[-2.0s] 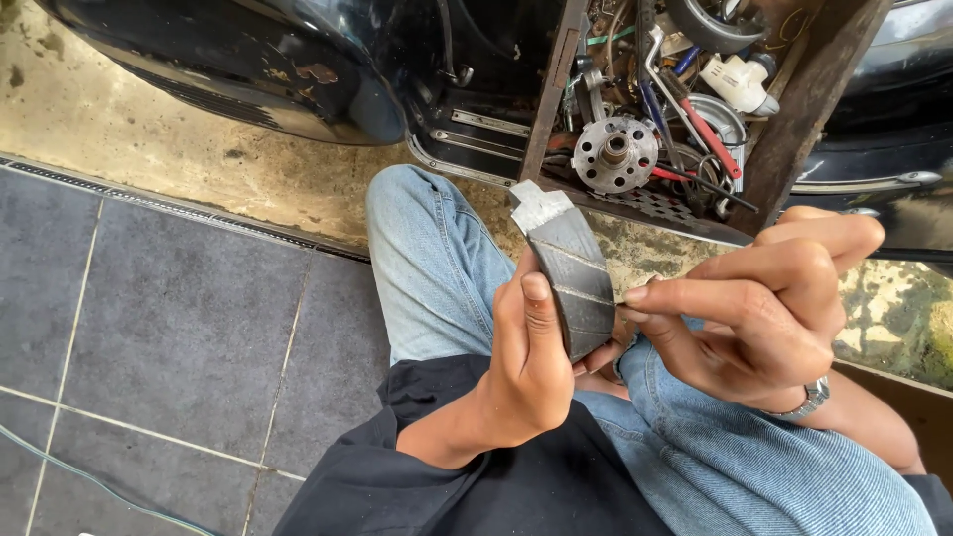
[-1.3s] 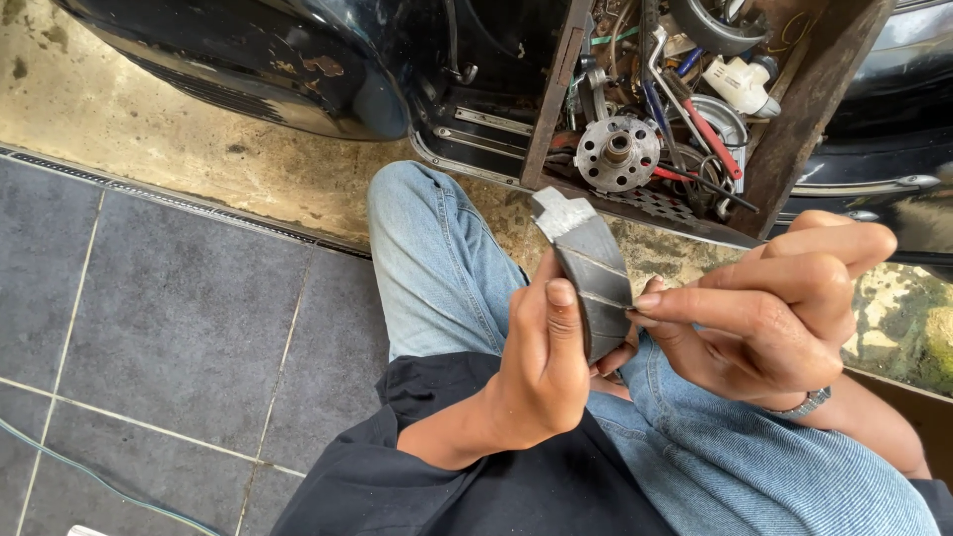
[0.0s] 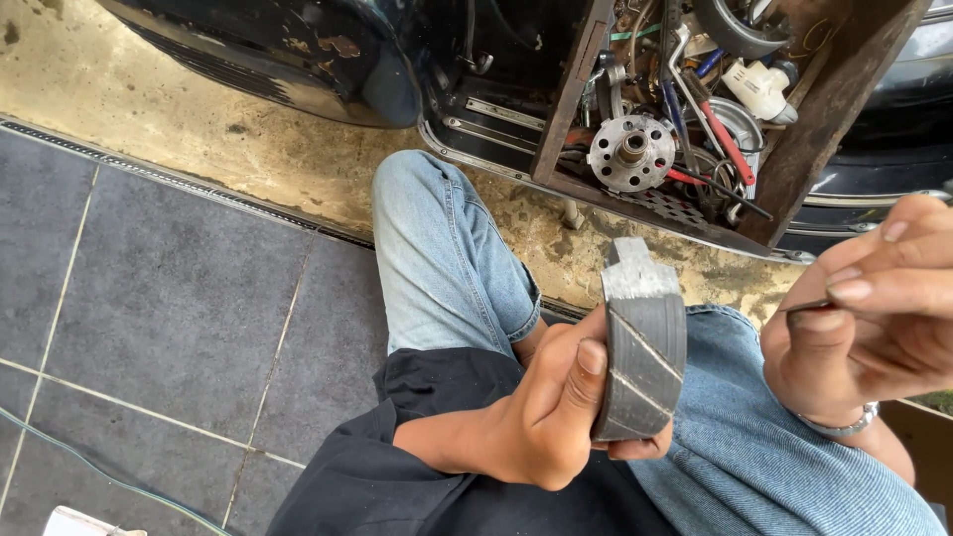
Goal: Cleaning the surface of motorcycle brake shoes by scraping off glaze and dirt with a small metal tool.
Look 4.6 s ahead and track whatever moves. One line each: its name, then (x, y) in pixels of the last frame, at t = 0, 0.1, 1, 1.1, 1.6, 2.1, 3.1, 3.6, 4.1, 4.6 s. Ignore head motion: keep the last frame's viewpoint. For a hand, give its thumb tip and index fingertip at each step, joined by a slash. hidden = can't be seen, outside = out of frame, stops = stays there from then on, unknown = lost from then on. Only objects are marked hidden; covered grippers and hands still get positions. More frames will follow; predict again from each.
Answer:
grooved gray brake shoe: (645, 345) (650, 351) (648, 377) (645, 372) (604, 288) (565, 256) (536, 273) (558, 276) (544, 255) (596, 255)
small flat metal scraper: (810, 307) (831, 295) (889, 207) (863, 212) (932, 117) hidden hidden (787, 399) (757, 368) (780, 381)
red-handled wire brush: (725, 140) (725, 140) (725, 140) (725, 140) (725, 140) (724, 129) (751, 145) (658, 339) (623, 293) (642, 302)
left hand: (597, 347)/(679, 354) (601, 354)/(681, 362) (597, 388)/(676, 394) (597, 384)/(672, 393) (581, 273)/(632, 299) (540, 237)/(587, 251) (504, 262)/(566, 313) (519, 287)/(591, 276) (529, 263)/(581, 269) (587, 275)/(621, 296)
right hand: (827, 297)/(851, 295) (847, 292)/(859, 286) (885, 216)/(890, 176) (850, 220)/(867, 192) (912, 118)/(943, 96) (688, 193)/(720, 149) (758, 191)/(753, 144) (725, 391)/(670, 337) (690, 359)/(634, 298) (725, 370)/(661, 306)

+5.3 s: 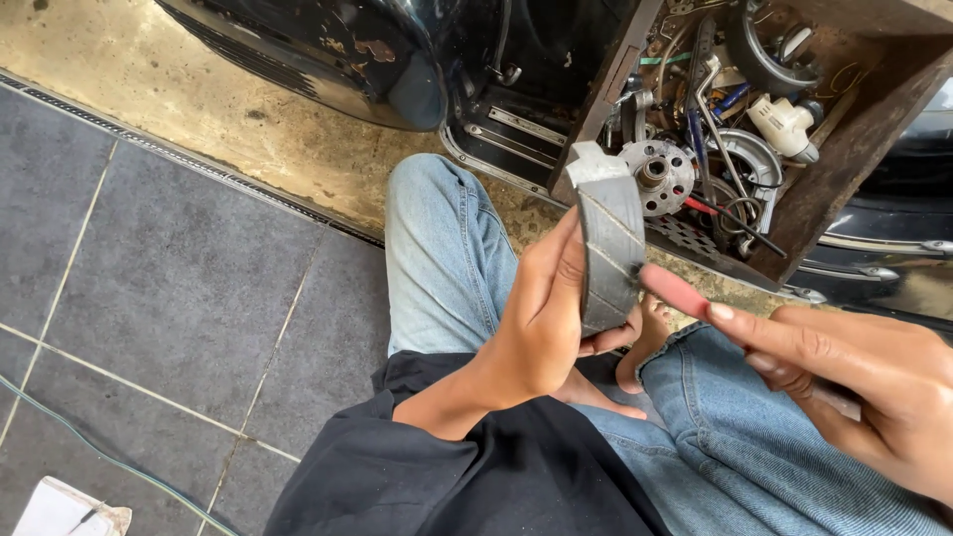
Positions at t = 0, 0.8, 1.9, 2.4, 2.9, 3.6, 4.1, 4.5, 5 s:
grooved gray brake shoe: (610, 241) (679, 275) (654, 275) (658, 283) (663, 256) (628, 221) (674, 255) (641, 258) (635, 299)
small flat metal scraper: (837, 399) (800, 371) (936, 429) (875, 418) (916, 447) (818, 387) (876, 371) (825, 368) (918, 384)
red-handled wire brush: (703, 308) (651, 278) (777, 308) (726, 312) (759, 330) (697, 304) (740, 262) (705, 273) (802, 299)
left hand: (589, 235)/(638, 246) (660, 299)/(672, 322) (639, 282)/(682, 286) (652, 302)/(680, 292) (652, 269)/(692, 272) (610, 212)/(655, 230) (664, 248)/(692, 265) (642, 260)/(688, 268) (613, 302)/(665, 327)
right hand: (776, 383)/(717, 307) (734, 352)/(681, 282) (798, 373)/(775, 301) (767, 376)/(729, 308) (806, 399)/(775, 328) (748, 366)/(711, 308) (772, 332)/(759, 269) (748, 333)/(731, 272) (815, 344)/(818, 281)

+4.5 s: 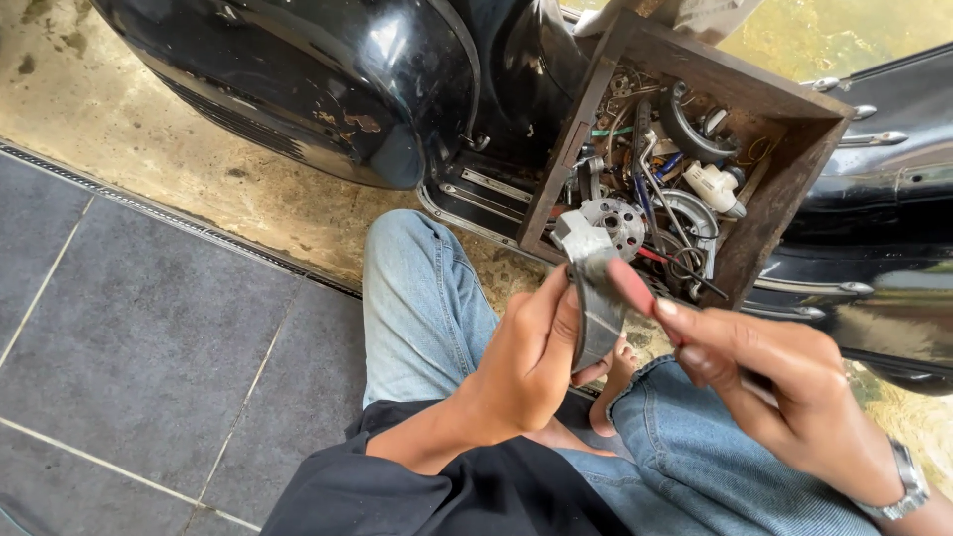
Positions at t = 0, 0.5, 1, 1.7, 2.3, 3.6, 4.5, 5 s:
grooved gray brake shoe: (594, 293) (590, 328) (611, 360) (654, 325) (636, 339) (600, 358) (543, 266) (562, 303)
small flat metal scraper: (759, 387) (827, 394) (823, 424) (775, 442) hidden hidden (740, 293) (692, 353)
red-handled wire brush: (652, 307) (720, 324) (709, 375) (642, 367) (687, 201) (680, 214) stops
left hand: (593, 294)/(634, 302) (571, 330)/(618, 352) (593, 375)/(626, 399) (633, 356)/(643, 342) (616, 326)/(641, 369) (495, 285)/(518, 293) (511, 237)/(566, 287) (488, 282)/(590, 324)
right hand: (696, 360)/(675, 306) (748, 366)/(740, 310) (745, 422)/(731, 373) (700, 410)/(687, 371) (704, 227)/(698, 185) (639, 335)/(630, 299) (790, 272)/(698, 272) (687, 349)/(661, 316)

